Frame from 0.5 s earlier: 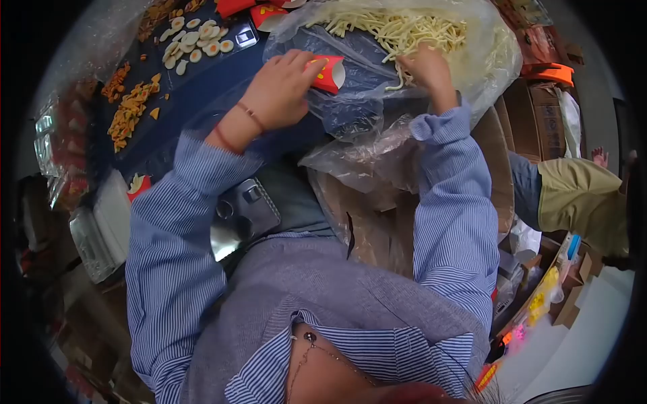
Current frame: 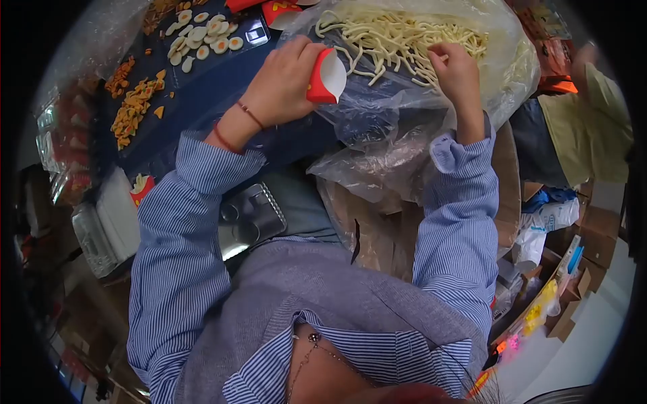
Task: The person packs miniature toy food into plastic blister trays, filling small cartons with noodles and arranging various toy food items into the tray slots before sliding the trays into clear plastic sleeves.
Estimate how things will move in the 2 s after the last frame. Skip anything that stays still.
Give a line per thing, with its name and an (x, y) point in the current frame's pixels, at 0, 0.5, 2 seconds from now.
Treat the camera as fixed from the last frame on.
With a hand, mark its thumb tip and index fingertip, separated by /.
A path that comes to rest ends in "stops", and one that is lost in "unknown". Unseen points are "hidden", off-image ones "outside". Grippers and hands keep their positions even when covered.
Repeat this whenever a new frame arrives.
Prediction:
small red fry carton: (327, 77) (365, 93) (385, 83)
small bunch of pale yellow toy noodles: (433, 59) (377, 71) (405, 58)
left hand: (321, 90)/(327, 50) (355, 102)/(354, 76) (371, 92)/(374, 62)
right hand: (428, 52)/(431, 46) (388, 70)/(379, 59) (412, 43)/(409, 39)

